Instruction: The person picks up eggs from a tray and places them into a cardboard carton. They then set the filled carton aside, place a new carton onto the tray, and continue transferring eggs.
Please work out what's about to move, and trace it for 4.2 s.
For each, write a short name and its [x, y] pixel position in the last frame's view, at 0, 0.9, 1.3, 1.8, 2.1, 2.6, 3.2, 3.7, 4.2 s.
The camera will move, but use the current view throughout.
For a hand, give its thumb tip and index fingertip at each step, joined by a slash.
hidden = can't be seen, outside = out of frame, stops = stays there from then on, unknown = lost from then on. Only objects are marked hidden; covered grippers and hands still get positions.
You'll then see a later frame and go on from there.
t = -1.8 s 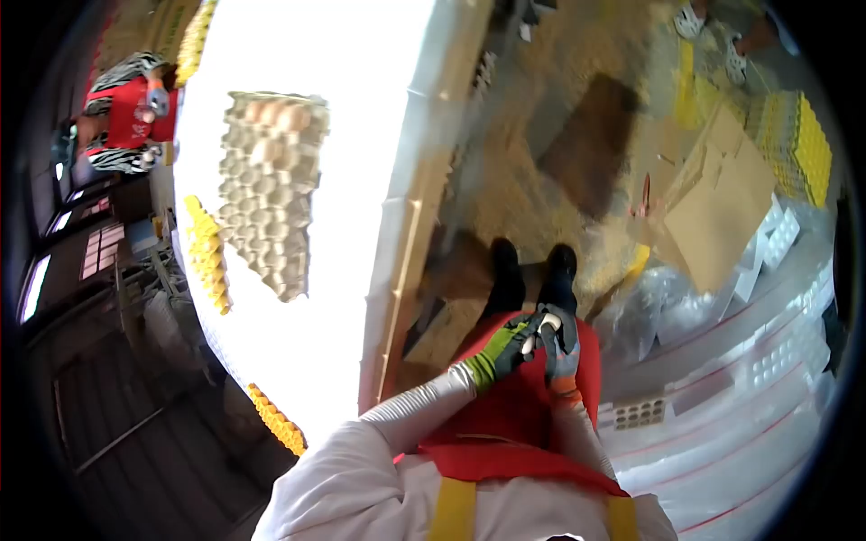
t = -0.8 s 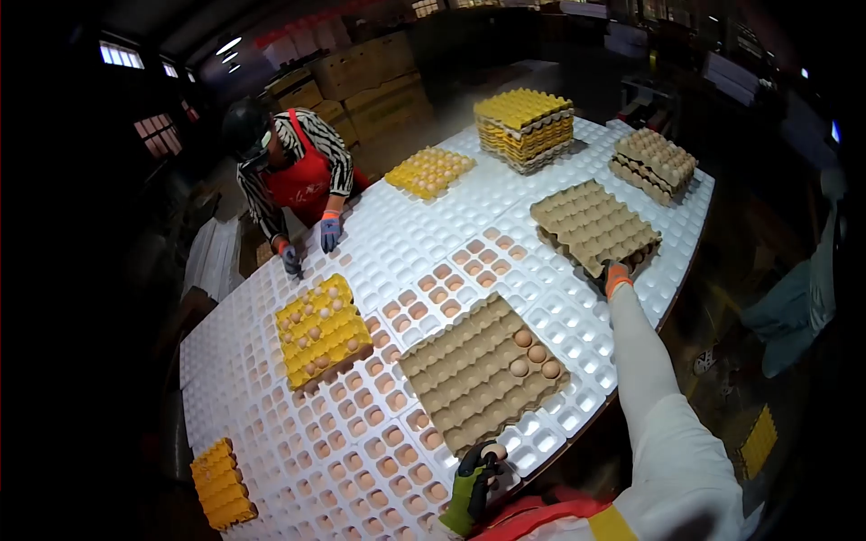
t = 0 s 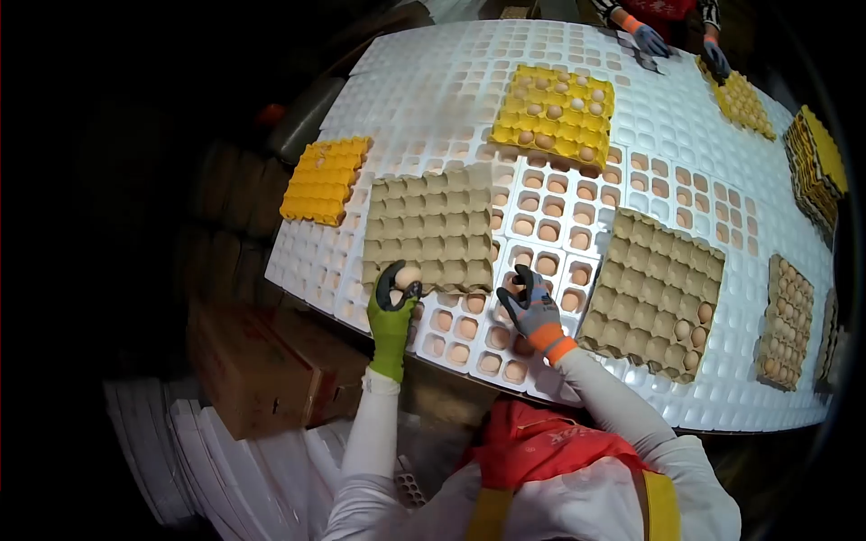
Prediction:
brown cardboard egg tray: [655, 293] [655, 293] [655, 293] [655, 293] [655, 293] [655, 293] [653, 290] [745, 281] hidden
brown egg: [407, 277] [441, 227] stops
brown egg: [691, 360] [697, 339] [710, 354] [728, 365] hidden hidden hidden hidden hidden
brown egg: [700, 335] [700, 335] [700, 335] [737, 336] [736, 263] hidden hidden hidden hidden
brown egg: [705, 312] [705, 312] [705, 312] [710, 300] [718, 227] hidden hidden hidden hidden
left hand: [422, 285]/[406, 263] [629, 324]/[644, 303] [689, 336]/[694, 318] [710, 330]/[716, 311] [722, 242]/[721, 226] [727, 234]/[734, 220] [585, 288]/[580, 272] [720, 258]/[721, 228] [726, 318]/[722, 296]
right hand: [500, 295]/[519, 272] [704, 349]/[713, 333] [707, 363]/[723, 337] [743, 340]/[736, 332] [742, 269]/[750, 262] [755, 280]/[758, 270] [709, 312]/[721, 299] [753, 348]/[760, 339] unknown

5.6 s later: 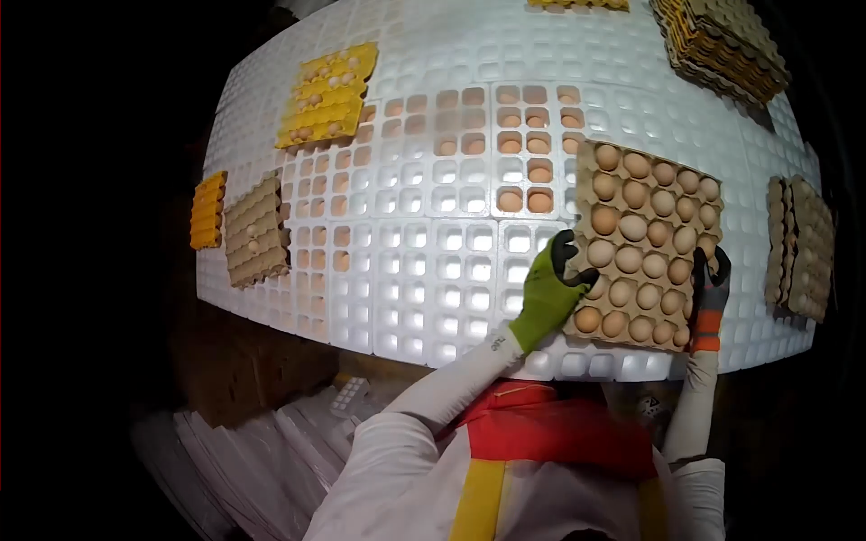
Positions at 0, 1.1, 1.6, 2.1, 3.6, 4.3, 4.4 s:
brown cardboard egg tray: [644, 246] [555, 274] stops
left hand: [592, 275]/[568, 235] [487, 347]/[494, 322] [476, 315]/[486, 290] [482, 290]/[482, 271] [505, 281]/[510, 251] [355, 228]/[346, 216] [279, 237]/[273, 234]
right hand: [696, 254]/[706, 249] [534, 358]/[548, 332] [549, 319]/[553, 296] [513, 296]/[524, 273] [541, 280]/[557, 257] [532, 260]/[536, 243] [523, 272]/[527, 256]

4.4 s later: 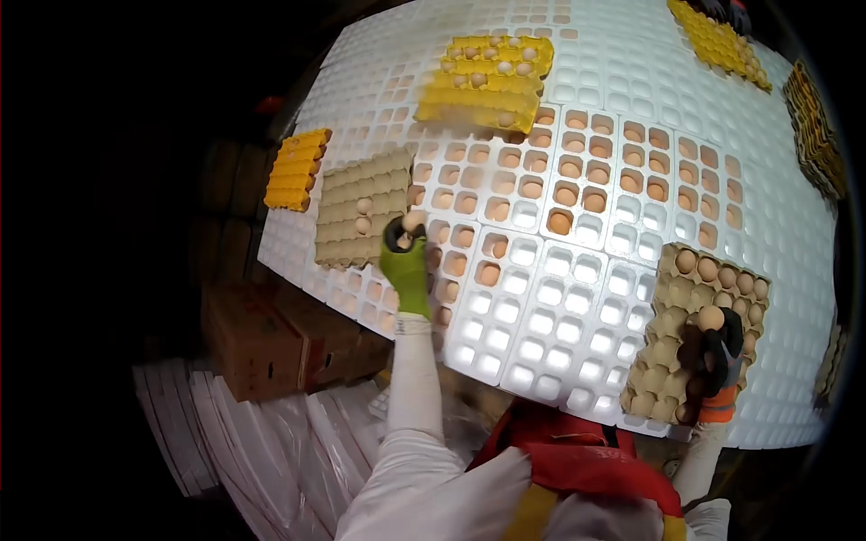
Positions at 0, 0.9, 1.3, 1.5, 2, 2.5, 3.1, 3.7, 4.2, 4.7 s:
left hand: [429, 228]/[418, 221] [704, 265]/[711, 245] [710, 265]/[710, 252] [692, 266]/[693, 248] [566, 231]/[562, 210] [533, 215]/[530, 197] [648, 328]/[665, 310] [694, 428]/[704, 411] [702, 406]/[711, 388] [712, 370]/[714, 354]
right hand: [709, 338]/[713, 324] [742, 337]/[746, 320] [734, 314]/[739, 298] [742, 319]/[744, 301] [645, 210]/[645, 192] [623, 222]/[625, 203] [717, 423]/[726, 411] [721, 403]/[728, 387] [738, 376]/[741, 362] [760, 389]/[756, 372]

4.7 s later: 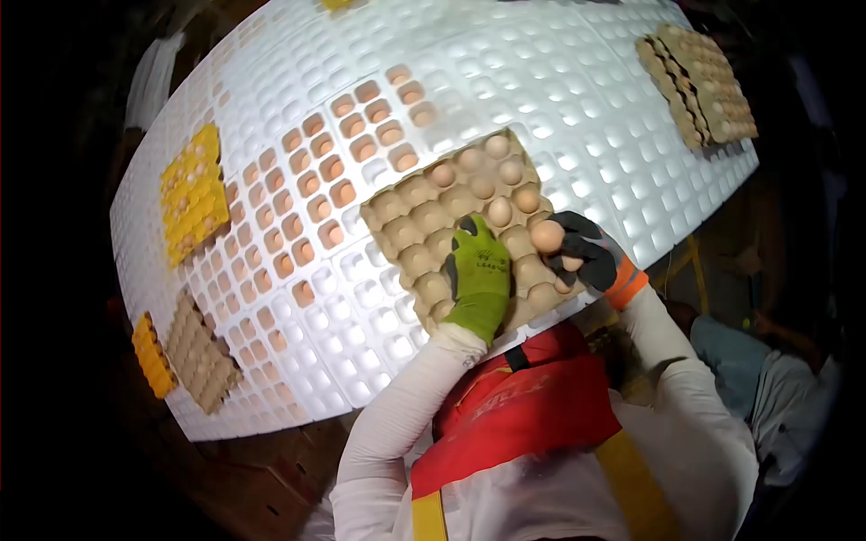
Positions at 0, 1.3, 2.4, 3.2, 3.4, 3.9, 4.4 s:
left hand: [498, 261]/[489, 246] [276, 364]/[264, 356] [315, 350]/[307, 332] [480, 231]/[473, 211] [515, 219]/[514, 196] [444, 185]/[439, 164] [401, 218]/[403, 202]
right hand: [556, 240]/[542, 226] [287, 344]/[275, 329] [563, 278]/[573, 253] [568, 259]/[558, 238] [572, 263]/[567, 237] [582, 254]/[569, 232] [552, 241]/[542, 211]

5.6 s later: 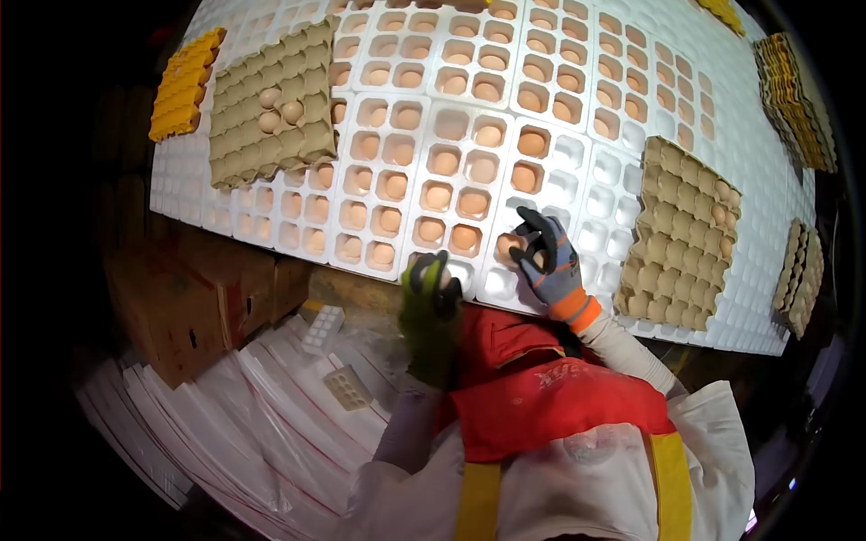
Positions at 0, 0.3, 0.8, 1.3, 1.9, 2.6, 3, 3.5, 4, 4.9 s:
brown cardboard egg tray: [681, 234] [681, 234] [681, 234] [681, 234] [681, 234] [681, 234] [681, 234] [679, 237] [729, 236] hidden
left hand: [448, 280]/[442, 258] [504, 289]/[501, 262] [661, 260]/[682, 240] [750, 211]/[750, 196] [740, 188]/[740, 174] [737, 129]/[745, 115] [703, 91]/[700, 72] [652, 275]/[650, 241] [683, 277]/[676, 213] unknown
right hand: [517, 253]/[520, 214] [511, 219]/[508, 185] [734, 267]/[739, 249] [733, 237]/[738, 222] [755, 208]/[749, 198] [755, 119]/[754, 110] [768, 133]/[770, 124] [715, 305]/[730, 297] [763, 319]/[772, 316] [812, 332]/[816, 328]

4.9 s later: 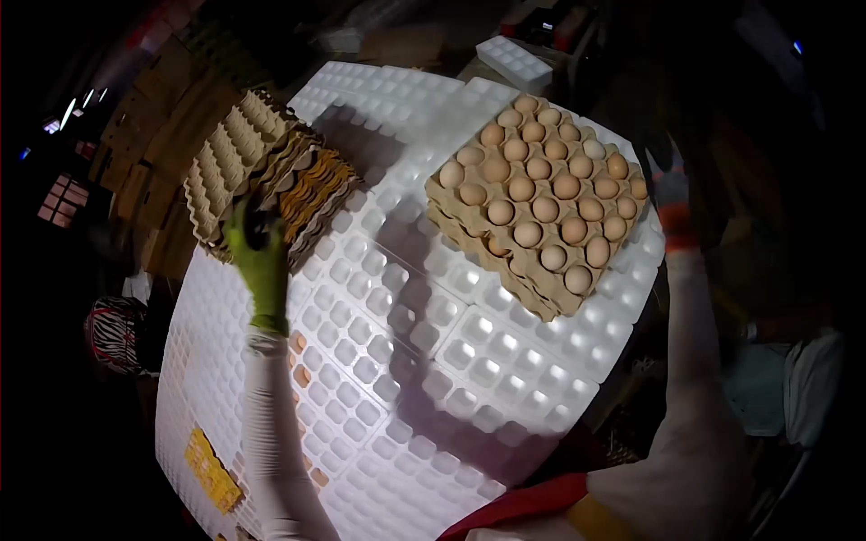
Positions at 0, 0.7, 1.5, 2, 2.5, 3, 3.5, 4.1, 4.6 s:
brown cardboard egg tray: [237, 165] [236, 199] hidden hidden hidden hidden hidden hidden hidden
brown cardboard egg tray: [544, 196] [544, 195] [414, 454] stops
left hand: [270, 223]/[253, 198] [505, 266]/[461, 258] [398, 524]/[369, 513] outside/[395, 531] [396, 536]/[389, 527] [387, 513]/[372, 501] [312, 534]/[301, 530] outside outside/[344, 537]
right hand: [638, 158]/[632, 139] [591, 129]/[580, 113] [443, 462]/[435, 438] [451, 532]/[436, 521] [422, 527]/[403, 505] [407, 504]/[387, 490] [310, 516]/[301, 503] [316, 523]/[306, 519] [473, 515]/[461, 503]

